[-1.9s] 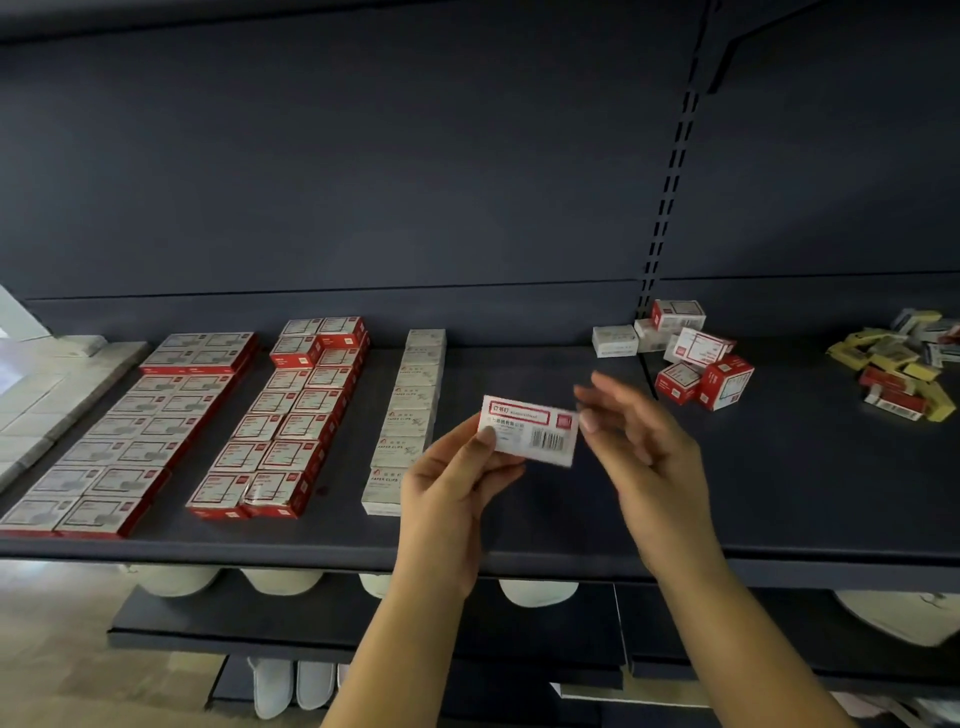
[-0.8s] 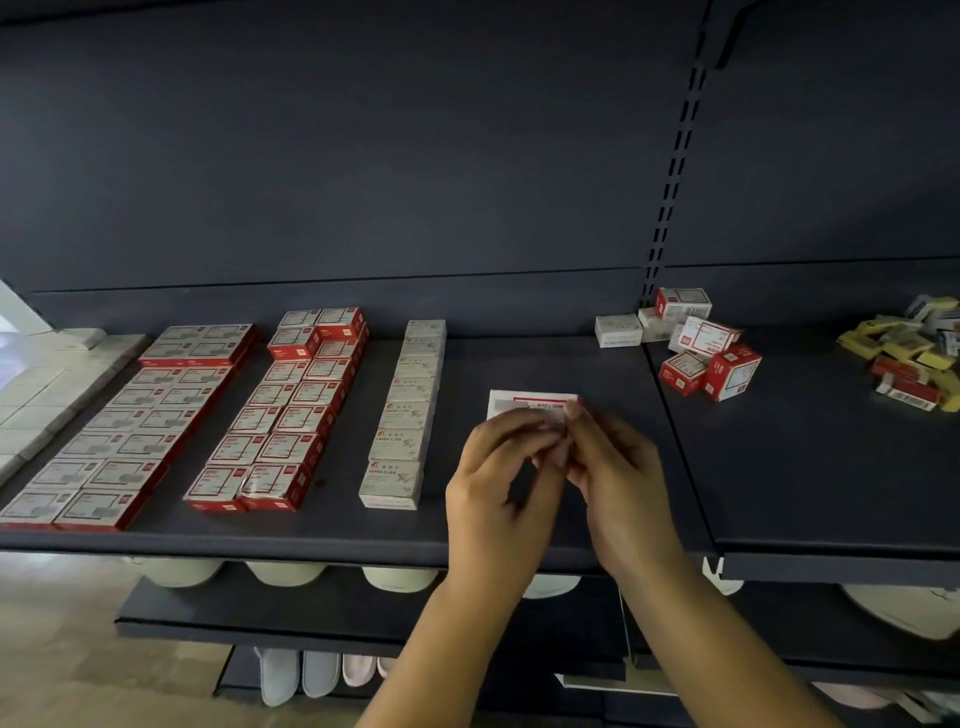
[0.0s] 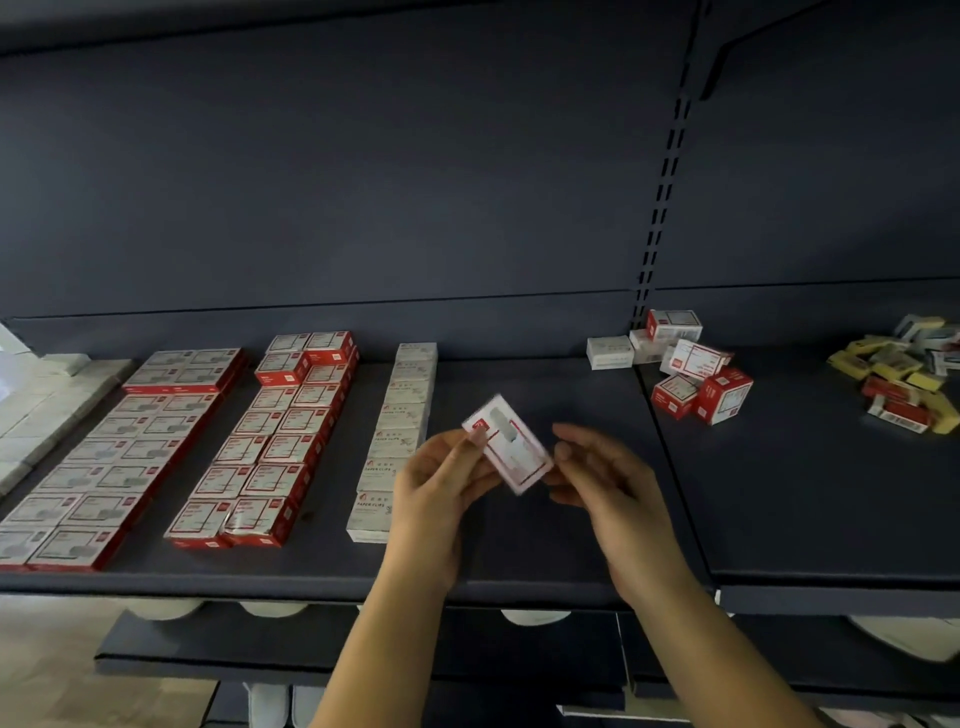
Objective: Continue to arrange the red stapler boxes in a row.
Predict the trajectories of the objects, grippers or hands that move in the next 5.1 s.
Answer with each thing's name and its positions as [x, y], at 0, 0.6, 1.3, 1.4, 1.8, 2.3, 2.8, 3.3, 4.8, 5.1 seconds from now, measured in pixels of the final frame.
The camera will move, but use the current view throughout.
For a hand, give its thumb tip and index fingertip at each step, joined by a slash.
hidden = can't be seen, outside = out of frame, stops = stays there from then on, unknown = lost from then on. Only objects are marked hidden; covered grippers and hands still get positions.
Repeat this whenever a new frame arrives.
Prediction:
flat red and white staple box: [509, 443] [522, 457] [294, 436] [259, 432] [179, 423] [161, 406] [170, 402] [147, 400] [138, 400] [138, 400]
left hand: [487, 436]/[497, 441] [496, 451]/[499, 426] [225, 426]/[247, 406] [172, 419]/[201, 402] [63, 404]/[80, 389] [105, 424]/[115, 390] [115, 407]/[128, 380] [96, 406]/[104, 370] [575, 401]/[581, 369] [576, 411]/[584, 380]
right hand: [554, 449]/[546, 428] [538, 448]/[533, 440] [266, 461]/[272, 400] [238, 460]/[237, 399] [134, 434]/[146, 387] [150, 408]/[144, 379] [152, 404]/[152, 386] [136, 410]/[134, 381] [667, 352]/[666, 325] [664, 371]/[701, 320]

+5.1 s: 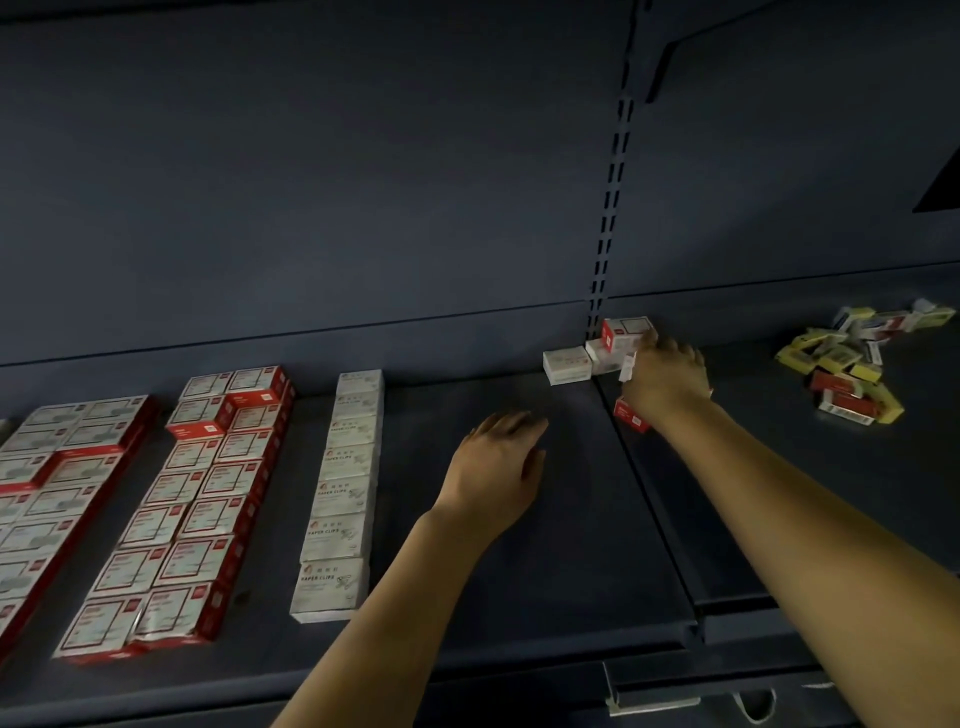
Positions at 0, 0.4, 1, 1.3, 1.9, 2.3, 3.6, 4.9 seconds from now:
small red and white box: hidden [595, 372] [442, 447] [412, 468] [379, 504] [377, 460] [230, 410] [251, 402]
left hand: [540, 441]/[545, 405] [522, 447]/[522, 410] [442, 442]/[440, 419] [411, 455]/[412, 435] [382, 450]/[377, 418] [376, 475]/[382, 446] [248, 423]/[256, 402] [265, 416]/[286, 390]
right hand: [624, 383]/[656, 327] [599, 362]/[592, 330] [457, 393]/[437, 385] [441, 411]/[419, 407] [401, 457]/[393, 445] [424, 451]/[408, 432] [246, 427]/[268, 384] [293, 433]/[303, 396]

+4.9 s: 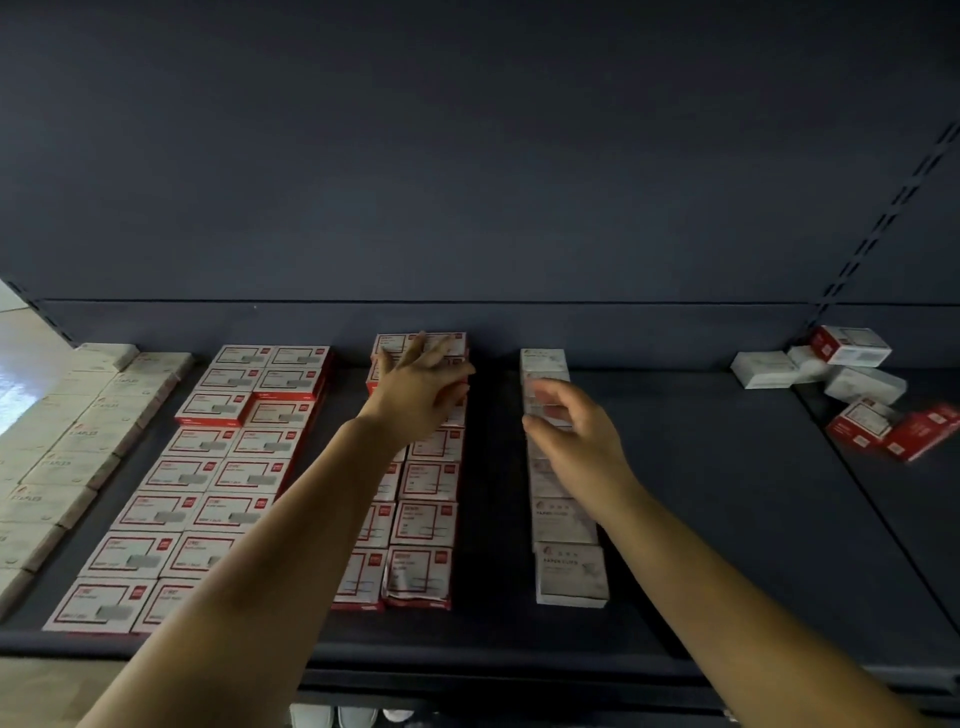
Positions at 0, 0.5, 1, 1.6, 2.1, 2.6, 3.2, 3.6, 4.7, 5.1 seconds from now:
small red and white box: [922, 432] [922, 432] [927, 426] [931, 437] [875, 490] [798, 486] [564, 481] [417, 429] [397, 399] [399, 401]
left hand: [460, 385]/[474, 360] [708, 469]/[701, 434] [800, 487]/[802, 446] [798, 489]/[803, 453] [857, 482]/[828, 455] [778, 483]/[764, 456] [538, 524]/[561, 449] [408, 457]/[428, 407] [429, 401]/[408, 372] [418, 394]/[407, 377]
right hand: [525, 409]/[526, 371] [739, 445]/[731, 412] [908, 424]/[946, 390] [901, 452]/[944, 411] [830, 511]/[901, 425] [783, 518]/[803, 438] [559, 513]/[568, 432] [469, 469]/[456, 385] [441, 479]/[443, 400] [443, 483]/[448, 404]

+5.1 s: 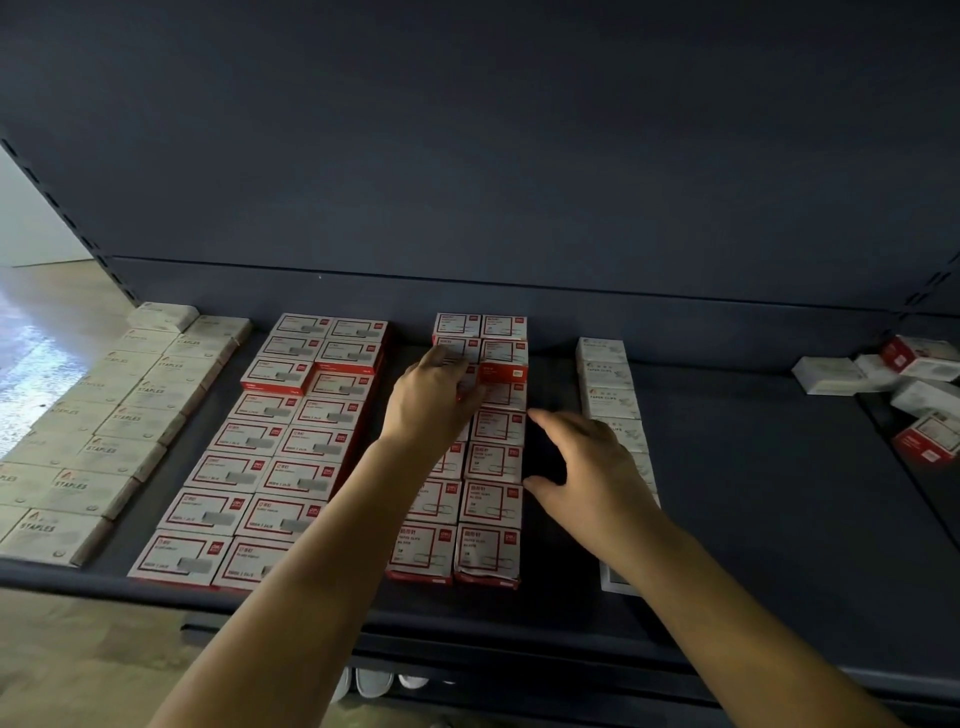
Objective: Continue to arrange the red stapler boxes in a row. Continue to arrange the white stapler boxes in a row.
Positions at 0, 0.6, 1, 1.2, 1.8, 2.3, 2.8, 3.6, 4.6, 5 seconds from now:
small red and white box: [929, 438] [929, 438] [929, 438] [929, 438] [931, 440] outside outside [613, 419] [506, 385] [499, 384]
left hand: [484, 376]/[470, 358] [591, 442]/[579, 404] [752, 491]/[735, 452] [813, 510]/[810, 457] [847, 502]/[843, 446] [902, 500]/[886, 451] [921, 480]/[883, 422] [614, 430]/[606, 389] [495, 398]/[503, 375] [603, 435]/[595, 385]
right hand: [517, 466]/[523, 388] [605, 466]/[607, 406] [775, 483]/[781, 430] [874, 492]/[874, 452] [911, 457]/[952, 432] [937, 471]/outside [931, 501]/outside [628, 475]/[682, 397] [563, 469]/[601, 395] [623, 483]/[656, 413]

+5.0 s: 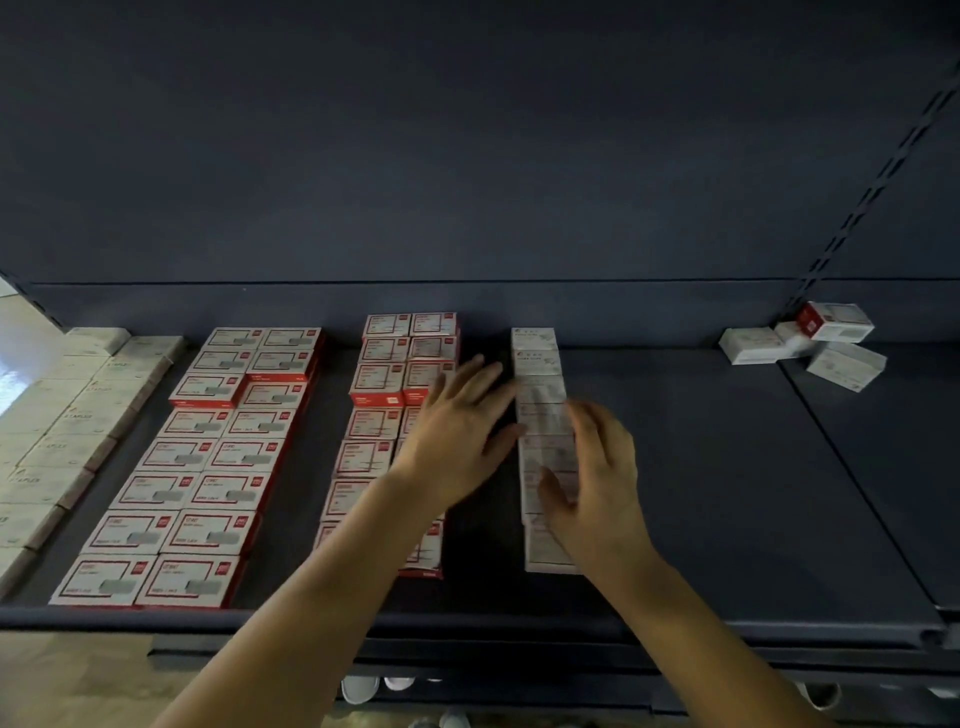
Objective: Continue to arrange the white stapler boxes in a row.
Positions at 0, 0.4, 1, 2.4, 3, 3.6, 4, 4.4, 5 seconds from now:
white paper clip box: [847, 365] [847, 365] [846, 364] [785, 416] [737, 425] [756, 459] [761, 437] [692, 451] [622, 449]
left hand: [521, 421]/[515, 373] [730, 443]/[713, 394] [795, 425]/[781, 376] [775, 430]/[757, 407] [724, 424]/[719, 410] [778, 419]/[755, 405] [743, 442]/[727, 410] [677, 449]/[663, 424] [523, 426]/[540, 407]
right hand: [540, 465]/[564, 395] [716, 478]/[756, 411] [862, 383]/[896, 344] [837, 419]/[815, 373] [801, 437]/[796, 409] [827, 459]/[787, 420] [833, 472]/[797, 443] [721, 493]/[727, 401] [622, 480]/[621, 420]

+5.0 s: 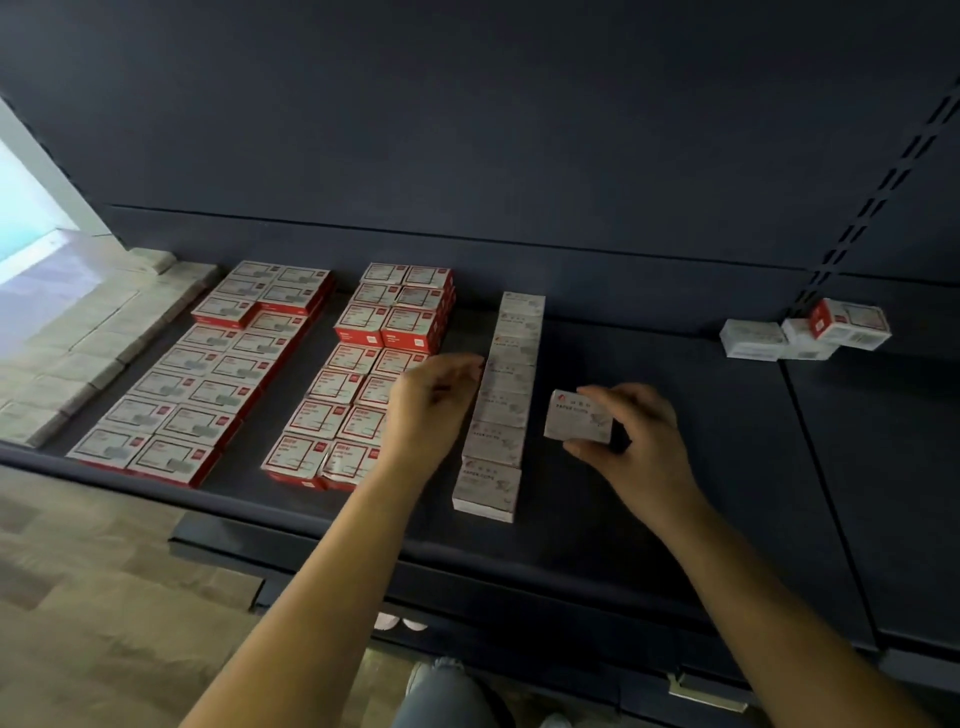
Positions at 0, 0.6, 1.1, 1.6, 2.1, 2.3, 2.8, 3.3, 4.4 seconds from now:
white paper clip box: [579, 417] [581, 320] [569, 316] stops
small red and white box: [849, 323] [849, 323] [849, 323] [849, 323] [847, 315] [844, 317] [839, 361] [715, 403] [530, 378]
left hand: [473, 374]/[492, 359] [522, 313]/[529, 303] [527, 315]/[529, 302] [668, 356]/[674, 307] [729, 368]/[734, 325] [719, 367]/[730, 324] [723, 366]/[732, 356] [682, 411]/[689, 404] [557, 411]/[521, 365]
right hand: [569, 445]/[579, 388] [587, 327]/[603, 303] [582, 343]/[564, 326] [708, 368]/[695, 343] [803, 311]/[890, 312] [803, 322]/[875, 315] [780, 385]/[878, 341] [684, 439]/[765, 379] [540, 403]/[564, 352]

